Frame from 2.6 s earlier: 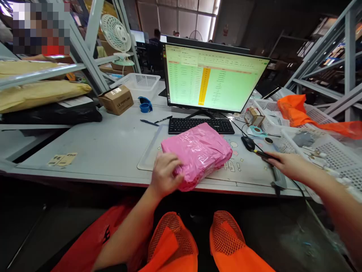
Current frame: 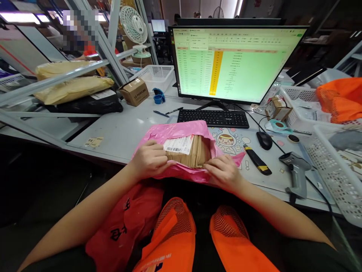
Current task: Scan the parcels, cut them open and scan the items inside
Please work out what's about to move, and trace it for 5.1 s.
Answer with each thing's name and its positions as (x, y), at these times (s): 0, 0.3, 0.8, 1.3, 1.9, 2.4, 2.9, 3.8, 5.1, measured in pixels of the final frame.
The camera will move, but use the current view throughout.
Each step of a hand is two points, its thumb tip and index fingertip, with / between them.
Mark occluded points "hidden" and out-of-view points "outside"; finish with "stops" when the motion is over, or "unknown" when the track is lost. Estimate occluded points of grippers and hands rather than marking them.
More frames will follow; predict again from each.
pink plastic mailer bag: (180, 151) (183, 151) (183, 149) (194, 150) (203, 152) (200, 153) (200, 154) (181, 179) (188, 153)
taped brown cardboard box: (187, 150) (197, 131) (197, 133) hidden hidden hidden (208, 120) (200, 147) (204, 135)
black and yellow utility knife: (257, 160) (257, 160) (255, 159) (273, 165) (225, 136) (202, 128) (271, 145) (261, 152) (261, 152)
left hand: (175, 159)/(158, 165) (192, 140)/(177, 147) (191, 139)/(172, 146) (204, 113)/(198, 124) (193, 156)/(195, 136) (197, 164)/(197, 151) (204, 143)/(200, 132) (200, 178)/(188, 166) (195, 167)/(192, 169)
right hand: (207, 170)/(205, 169) (195, 151)/(195, 143) (252, 160)/(260, 155) (279, 168)/(275, 172) (226, 142)/(214, 129) (214, 134)/(200, 132) (281, 158)/(278, 146) (199, 179)/(205, 166) (213, 163)/(208, 157)

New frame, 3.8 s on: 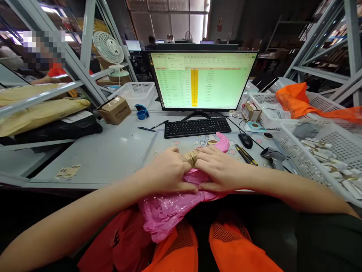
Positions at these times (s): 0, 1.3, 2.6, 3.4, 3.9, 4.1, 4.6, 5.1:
pink plastic mailer bag: (178, 193) (181, 165) (186, 167) (188, 162) (188, 161) (192, 165) (184, 173) (182, 174)
taped brown cardboard box: (191, 157) (194, 145) (196, 143) (197, 138) (196, 141) (197, 138) (204, 137) (203, 139)
black and yellow utility knife: (246, 155) (246, 155) (246, 155) (213, 154) (249, 145) (258, 143) (248, 161) (248, 161)
left hand: (196, 187)/(182, 178) (190, 177)/(187, 179) (178, 194)/(185, 177) (190, 178)/(190, 174) (184, 180)/(186, 181) (192, 166)/(192, 164) (205, 145)/(204, 150) (199, 151)/(195, 154)
right hand: (195, 188)/(199, 175) (205, 170)/(200, 165) (234, 151)/(235, 149) (228, 157)/(213, 147) unknown

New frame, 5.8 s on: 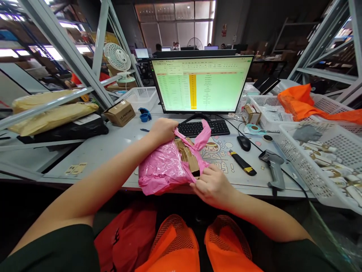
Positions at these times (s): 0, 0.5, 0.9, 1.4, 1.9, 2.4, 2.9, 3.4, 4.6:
pink plastic mailer bag: (169, 164) (170, 170) (165, 185) (164, 186) (171, 203) (163, 175) (164, 175) (169, 175) (165, 181)
taped brown cardboard box: (188, 157) (191, 159) (184, 177) (184, 173) (181, 188) (171, 153) (176, 151) (182, 152) (176, 158)
left hand: (176, 131)/(173, 133) (185, 134)/(183, 134) (182, 151)/(169, 155) (184, 152)/(177, 157) (168, 185)/(151, 189) (148, 156)/(139, 161) (169, 170)/(161, 164) (163, 190)/(167, 168) (139, 171)/(141, 181)
right hand: (192, 181)/(201, 187) (186, 138)/(186, 129) (188, 152)/(195, 159) (195, 143)/(201, 156) (205, 201)/(220, 207) (213, 163)/(210, 151) (185, 168)/(190, 166) (201, 164)/(203, 166) (184, 157)/(183, 136)

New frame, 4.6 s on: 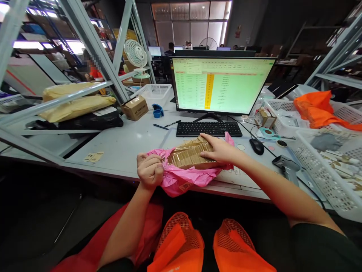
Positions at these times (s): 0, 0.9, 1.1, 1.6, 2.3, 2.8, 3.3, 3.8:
pink plastic mailer bag: (182, 175) (196, 184) (182, 184) (166, 180) (161, 167) (164, 157) (173, 155) (179, 157)
taped brown cardboard box: (192, 155) (191, 158) (186, 171) (168, 168) (171, 158) (171, 149) (176, 160) (178, 158)
left hand: (161, 163)/(161, 173) (170, 159)/(176, 151) (194, 199)/(188, 163) (154, 177)/(158, 166) (136, 162)/(141, 153) (181, 165)/(180, 162) (161, 187)/(157, 191) (159, 175)/(162, 179)
right hand: (200, 154)/(200, 134) (205, 156)/(206, 164) (197, 189)/(194, 190) (182, 184)/(176, 182) (204, 146)/(204, 150) (197, 140)/(200, 145) (230, 143)/(229, 147) (228, 131)/(227, 129)

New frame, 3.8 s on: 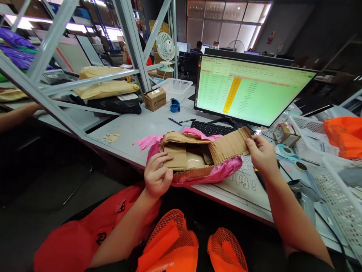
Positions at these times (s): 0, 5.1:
pink plastic mailer bag: (192, 157) (158, 112)
taped brown cardboard box: (191, 157) (175, 142)
left hand: (170, 170)/(172, 174) (160, 139)/(161, 125)

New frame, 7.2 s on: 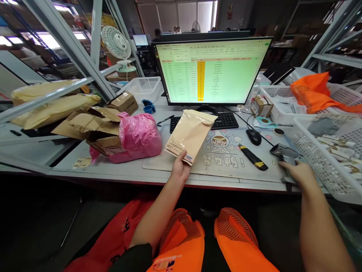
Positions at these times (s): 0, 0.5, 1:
beige product carton: (190, 136) (193, 133) (157, 163)
gray barcode scanner: (286, 159) (283, 160) (279, 161)
left hand: (187, 151)/(184, 143) (199, 147)/(186, 142) (163, 174)/(157, 173)

